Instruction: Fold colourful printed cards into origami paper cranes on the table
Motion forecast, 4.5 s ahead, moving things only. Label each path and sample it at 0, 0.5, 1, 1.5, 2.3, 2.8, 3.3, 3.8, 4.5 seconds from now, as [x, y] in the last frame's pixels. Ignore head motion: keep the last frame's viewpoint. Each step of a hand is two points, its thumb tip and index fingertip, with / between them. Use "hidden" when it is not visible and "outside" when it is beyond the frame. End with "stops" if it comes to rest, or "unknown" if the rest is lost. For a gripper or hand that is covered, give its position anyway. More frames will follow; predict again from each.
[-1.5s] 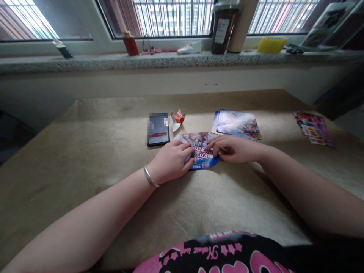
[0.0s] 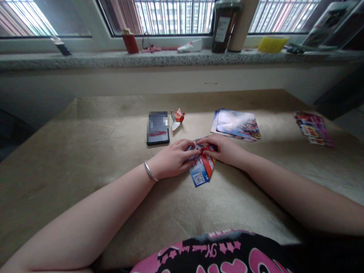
colourful printed card, blue and red: [201, 162] [199, 160] [198, 159] [196, 156] [195, 158] stops
left hand: [195, 163]/[202, 153] [190, 159]/[198, 152] [182, 158]/[190, 155] [180, 159]/[187, 152] [178, 161]/[188, 157] [177, 160]/[184, 159] [177, 160]/[185, 158] [177, 161]/[185, 158] [188, 160]/[192, 155]
right hand: [204, 151]/[197, 146] [213, 156]/[206, 155] [213, 153]/[203, 152] [209, 151]/[200, 150] [208, 150]/[197, 151] [206, 157]/[192, 151] [204, 160]/[191, 150] stops

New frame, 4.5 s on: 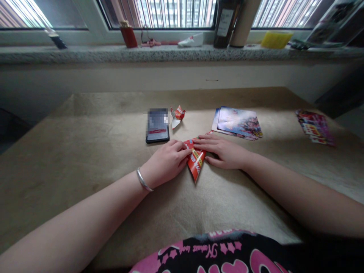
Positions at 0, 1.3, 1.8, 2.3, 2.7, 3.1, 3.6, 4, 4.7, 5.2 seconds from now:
left hand: [189, 158]/[194, 153] [195, 160]/[198, 151] [194, 160]/[198, 152] [194, 161]/[201, 152] [195, 161]/[204, 155] [196, 160]/[207, 158] [192, 162]/[203, 157] [194, 161]/[206, 157] stops
right hand: [207, 159]/[191, 148] [205, 155]/[205, 156] [212, 157]/[209, 159] [213, 157]/[207, 159] [213, 157]/[209, 159] [213, 157]/[208, 159] [209, 155]/[204, 155] [210, 155]/[207, 158] [212, 153]/[209, 154] [214, 147]/[212, 149]

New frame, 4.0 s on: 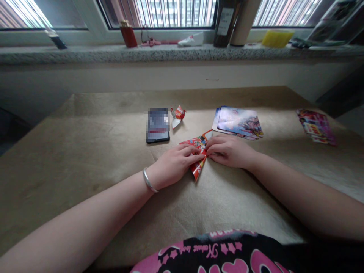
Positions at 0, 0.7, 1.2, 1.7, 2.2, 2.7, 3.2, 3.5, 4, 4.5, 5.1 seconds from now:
colourful printed card, blue and red: [198, 152] [199, 152] [199, 153] [198, 153] [199, 153] [199, 154] [199, 153] [198, 154] [198, 152] [197, 147] [195, 142]
left hand: [194, 161]/[206, 157] [194, 161]/[207, 158] [195, 163]/[207, 158] [195, 162]/[207, 158] [195, 163]/[208, 158] [194, 163]/[207, 159] [194, 162]/[207, 158] [194, 160]/[205, 159] [200, 189]/[207, 169] [193, 173]/[204, 172] [185, 154]/[196, 151]
right hand: [210, 155]/[207, 158] [212, 153]/[209, 154] [214, 147]/[212, 149] [215, 143]/[212, 144] [216, 138]/[214, 139] [217, 133]/[216, 134] [211, 146]/[208, 148] [209, 154]/[206, 155] [209, 154]/[206, 155] [212, 152]/[209, 153] [211, 151]/[207, 153]

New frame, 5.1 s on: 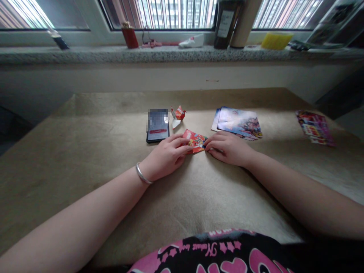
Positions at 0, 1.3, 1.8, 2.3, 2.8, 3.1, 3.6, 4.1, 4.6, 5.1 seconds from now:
left hand: [185, 154]/[196, 151] [192, 158]/[203, 153] [190, 158]/[202, 155] [187, 157]/[195, 155] [185, 157]/[188, 157] [181, 157]/[182, 159] [178, 158]/[180, 160] [169, 158]/[170, 161] [163, 156]/[167, 162] [186, 158]/[193, 155]
right hand: [210, 151]/[207, 152] [208, 153]/[203, 157] [208, 153]/[202, 156] [208, 154]/[202, 157] [208, 154]/[203, 158] [209, 154]/[203, 158] [209, 154]/[203, 158] [209, 154]/[204, 158] [209, 155]/[204, 158] [203, 157]/[198, 156]

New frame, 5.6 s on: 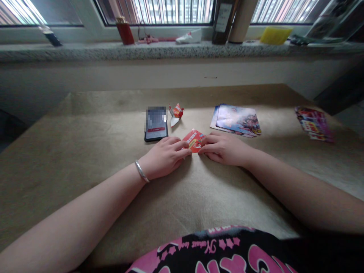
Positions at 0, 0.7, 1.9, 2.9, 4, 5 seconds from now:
colourful printed card, blue and red: [194, 141] [192, 140] [195, 141] [195, 142] [193, 151] [193, 150]
left hand: [185, 157]/[190, 154] [185, 152]/[193, 150] [168, 150]/[175, 155] [162, 152]/[165, 157] [186, 160]/[191, 155] [189, 163]/[190, 140]
right hand: [206, 152]/[199, 154] [201, 150]/[193, 151] [229, 145]/[219, 153] [235, 145]/[232, 153] [211, 143]/[206, 139] [207, 146]/[207, 141]

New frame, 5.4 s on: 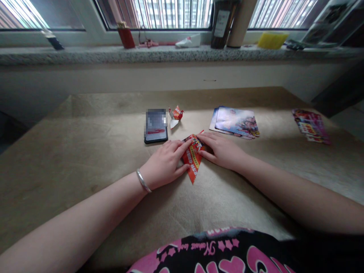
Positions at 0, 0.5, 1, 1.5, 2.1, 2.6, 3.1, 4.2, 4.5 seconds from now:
colourful printed card, blue and red: [193, 155] [194, 152] [192, 146] [193, 145] [200, 139] [201, 144] stops
left hand: [189, 166]/[192, 141] [183, 159]/[186, 152] [183, 159]/[185, 155] [183, 161]/[184, 158] [185, 161]/[188, 157] [184, 162]/[192, 152] [184, 163]/[187, 157] [177, 157]/[180, 159] [177, 157]/[179, 161]
right hand: [199, 152]/[195, 138] [197, 152]/[196, 144] [198, 162]/[190, 145] [205, 150]/[199, 145] [211, 142]/[214, 134] [216, 145]/[214, 136] [212, 154]/[198, 151] [222, 154]/[203, 153] [215, 156]/[206, 154]

